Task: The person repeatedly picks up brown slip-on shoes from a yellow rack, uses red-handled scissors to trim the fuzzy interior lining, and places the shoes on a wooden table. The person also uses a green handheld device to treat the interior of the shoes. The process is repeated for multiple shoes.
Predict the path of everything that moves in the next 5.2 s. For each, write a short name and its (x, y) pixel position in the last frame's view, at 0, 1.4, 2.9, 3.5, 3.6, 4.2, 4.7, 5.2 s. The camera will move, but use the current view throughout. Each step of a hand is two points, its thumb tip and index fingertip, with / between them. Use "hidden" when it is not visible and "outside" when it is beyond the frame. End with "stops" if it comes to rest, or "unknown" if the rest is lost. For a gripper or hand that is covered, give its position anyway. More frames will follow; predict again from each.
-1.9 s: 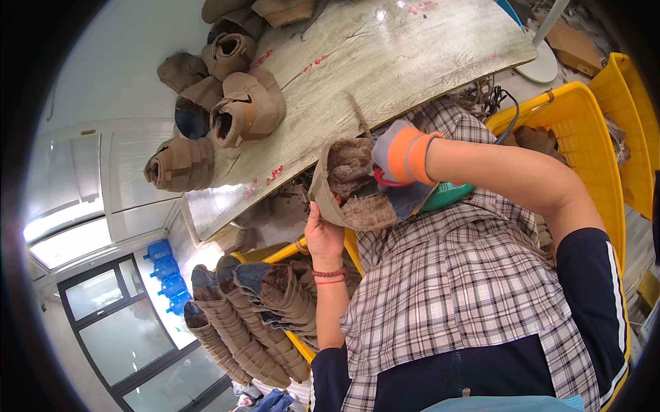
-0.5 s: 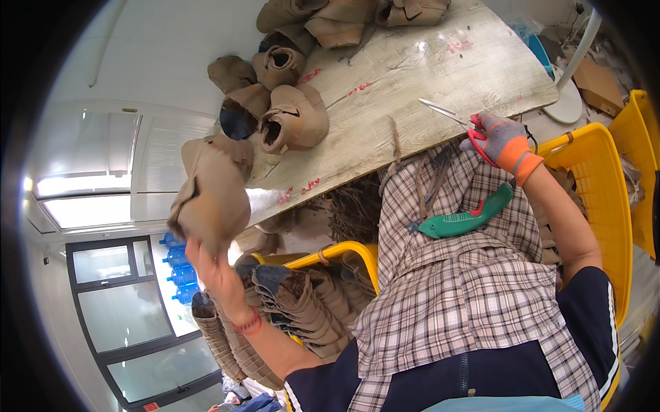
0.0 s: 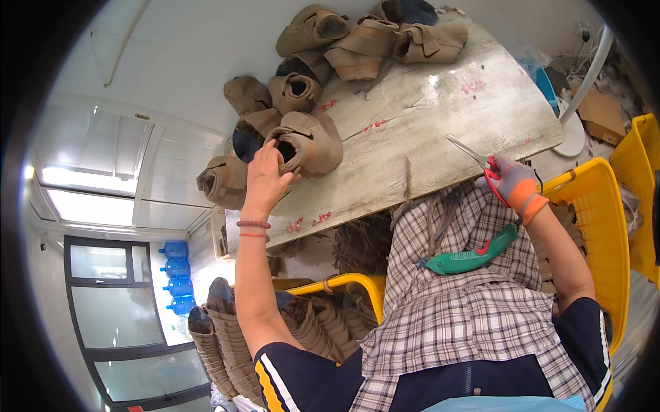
red-handled scissors: (485, 167) (487, 109) (412, 272) (411, 280) (411, 281) (410, 277) (418, 258) (451, 237)
brown fur-lined shoe upper: (356, 60) (351, 56) (396, 274) (395, 276) (394, 277) (393, 279) (399, 277) (347, 272)
brown fur-lined shoe upper: (371, 37) (374, 28) (400, 158) stops
left hand: (290, 172)/(281, 155) (340, 71)/(353, 73) (357, 285)/(365, 282) (356, 288)/(366, 283) (356, 289)/(366, 285) (355, 291)/(366, 287) (354, 281)/(364, 270) (293, 309)/(297, 289)
right hand: (478, 182)/(494, 163) (485, 121)/(499, 110) (435, 262)/(435, 259) (432, 275)/(433, 270) (432, 277)/(433, 272) (433, 276)/(433, 265) (438, 260)/(438, 244) (466, 243)/(467, 227)

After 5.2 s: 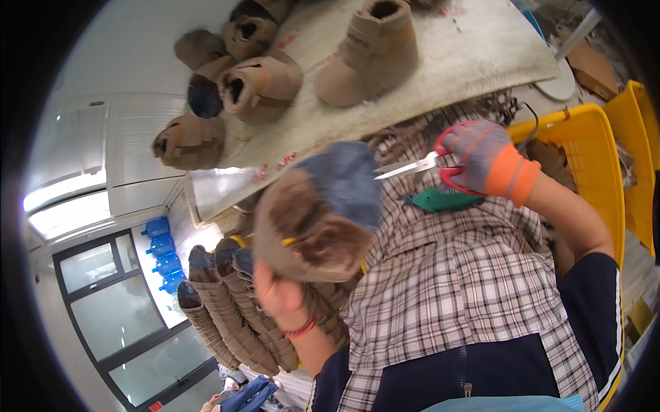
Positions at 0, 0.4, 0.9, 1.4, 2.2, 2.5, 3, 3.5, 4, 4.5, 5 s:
red-handled scissors: (431, 162) (465, 74) (478, 52) (472, 47) (425, 167) (405, 197) (385, 192) (381, 181) (403, 190) (409, 210) (401, 217)
brown fur-lined shoe upper: (318, 214) (197, 118) (235, 75) (250, 77) stops
brown fur-lined shoe upper: (371, 57) (371, 57) (371, 57) (379, 47) (375, 205) (374, 206) (382, 215) (385, 212) (383, 204) (386, 221) (388, 218)
left hand: (260, 262)/(263, 239) (201, 159)/(192, 160) (226, 90)/(210, 87) (358, 19)/(332, 16) (343, 215)/(341, 207) (348, 232)/(350, 225) (346, 216)/(348, 214) (345, 215)/(348, 209) (348, 220)/(359, 220) (371, 248)/(368, 237) (372, 249)/(368, 238)
right hand: (450, 168)/(450, 149) (468, 90)/(478, 70) (483, 64)/(493, 51) (479, 60)/(489, 51) (439, 167)/(438, 150) (429, 196)/(422, 183) (405, 179)/(401, 174) (401, 173)/(398, 170) (422, 184)/(420, 170) (432, 203)/(427, 189) (424, 208)/(423, 204)

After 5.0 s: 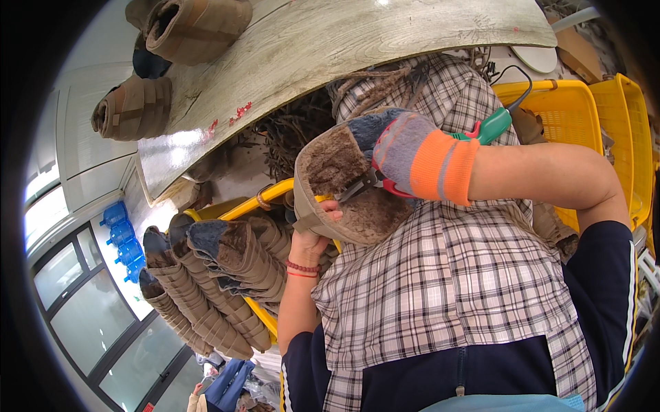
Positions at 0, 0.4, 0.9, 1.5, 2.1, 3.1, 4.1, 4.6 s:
red-handled scissors: (371, 179) (373, 178) (405, 176) (379, 168) (374, 177) (427, 1) outside outside
brown fur-lined shoe upper: (353, 180) (354, 180) (357, 177) (352, 180) (349, 183) (79, 127) (176, 35) (176, 35)
left hand: (336, 216)/(331, 204) (335, 215)/(331, 202) (333, 216)/(328, 202) (334, 217)/(328, 203) (333, 218)/(328, 205) (72, 173)/(62, 134) outside outside
right hand: (400, 170)/(398, 165) (404, 177)/(406, 166) (430, 193)/(432, 159) (405, 186)/(408, 152) (402, 186)/(402, 163) (434, 20)/(440, 8) (463, 5)/outside (461, 5)/outside

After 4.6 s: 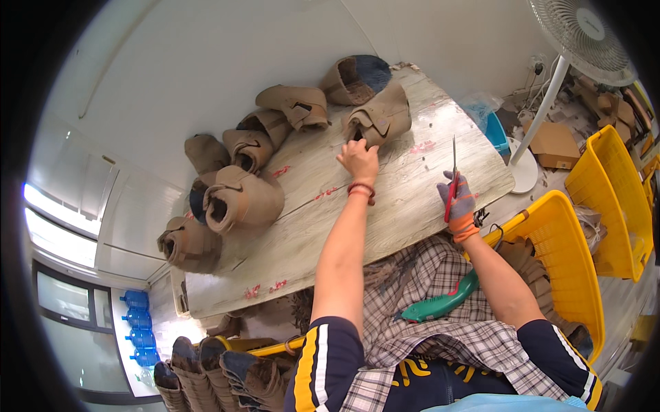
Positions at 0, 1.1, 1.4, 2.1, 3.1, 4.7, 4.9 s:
red-handled scissors: (453, 185) (422, 174) (448, 161) (437, 194) stops
green handheld electric cutter: (440, 304) (440, 304) (440, 304) (434, 304) (407, 311) (393, 322) (384, 325)
brown fur-lined shoe upper: (378, 116) (316, 245) (306, 256) (277, 319) (317, 337) (315, 335) (304, 336)
left hand: (379, 147)/(367, 149) (322, 264)/(322, 265) (303, 271)/(302, 257) (246, 340)/(253, 321) (284, 338)/(297, 321) (282, 345)/(288, 329) (274, 354)/(278, 335)
right hand: (438, 186)/(446, 174) (428, 160)/(433, 146) (449, 154)/(452, 142) (442, 313)/(439, 288) (430, 318)/(430, 288) (414, 333)/(413, 303) (404, 339)/(404, 308)

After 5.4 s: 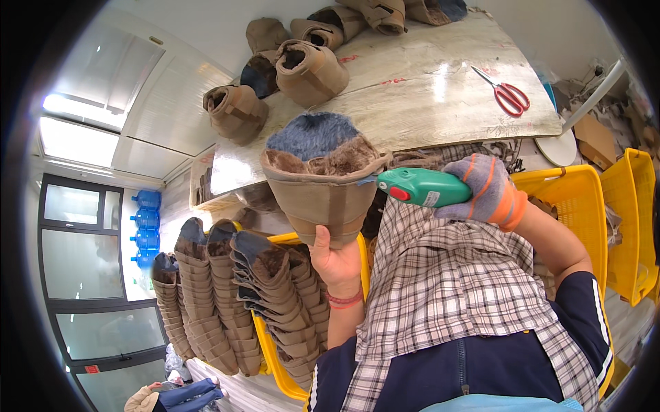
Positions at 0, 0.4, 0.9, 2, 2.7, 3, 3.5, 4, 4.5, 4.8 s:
red-handled scissors: (504, 94) (504, 94) (504, 94) (504, 94) (504, 94) (500, 98) (510, 109) (499, 115) (413, 200) (409, 204)
green handheld electric cutter: (423, 187) (409, 187) (404, 182) (457, 106) (465, 210) stops
brown fur-lined shoe upper: (323, 183) (313, 187) (314, 191) (371, 174) (405, 206) (402, 215) (404, 222) (402, 225) stops
left hand: (319, 229)/(309, 200) (350, 225)/(320, 205) (369, 215)/(359, 200) (367, 225)/(365, 208) (349, 198)/(362, 202) (348, 207)/(365, 209) (345, 221)/(358, 220) (342, 225)/(352, 226) (347, 218)/(358, 223) (348, 217)/(361, 220)
right hand: (440, 217)/(449, 179) (426, 217)/(435, 180) (421, 215)/(431, 178) (459, 133)/(471, 128) (508, 133)/(506, 127) (517, 103)/(519, 93) (507, 81)/(499, 81) (498, 113)/(498, 104) (432, 200)/(433, 194) (426, 202)/(426, 197)

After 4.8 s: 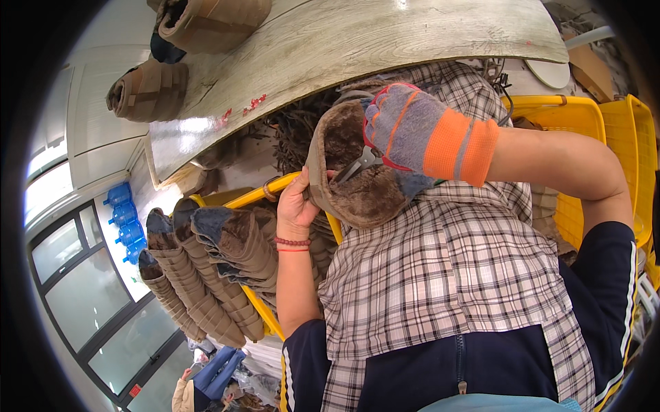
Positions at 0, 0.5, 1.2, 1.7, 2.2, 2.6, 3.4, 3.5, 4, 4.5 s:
red-handled scissors: (368, 158) (379, 145) (373, 154) (450, 89) (471, 31) (467, 6) outside outside outside (469, 23)
brown fur-lined shoe upper: (363, 165) (366, 163) (363, 160) (290, 150) (125, 34) (190, 14) (178, 19) stops
brown fur-lined shoe upper: outside outside outside outside outside outside outside outside outside (349, 169)
left hand: (300, 167)/(317, 168) (301, 168)/(318, 165) (302, 166)/(318, 166) (265, 204)/(265, 177) (130, 60)/(122, 71) outside/(161, 2) outside outside outside (265, 171)/(282, 169)
right hand: (395, 139)/(394, 133) (411, 135)/(407, 120) (406, 146)/(399, 128) (453, 111)/(462, 86) (464, 56)/(479, 40) (462, 31)/(480, 17) (496, 2)/outside (490, 0)/outside (493, 0)/outside (450, 41)/(456, 18)

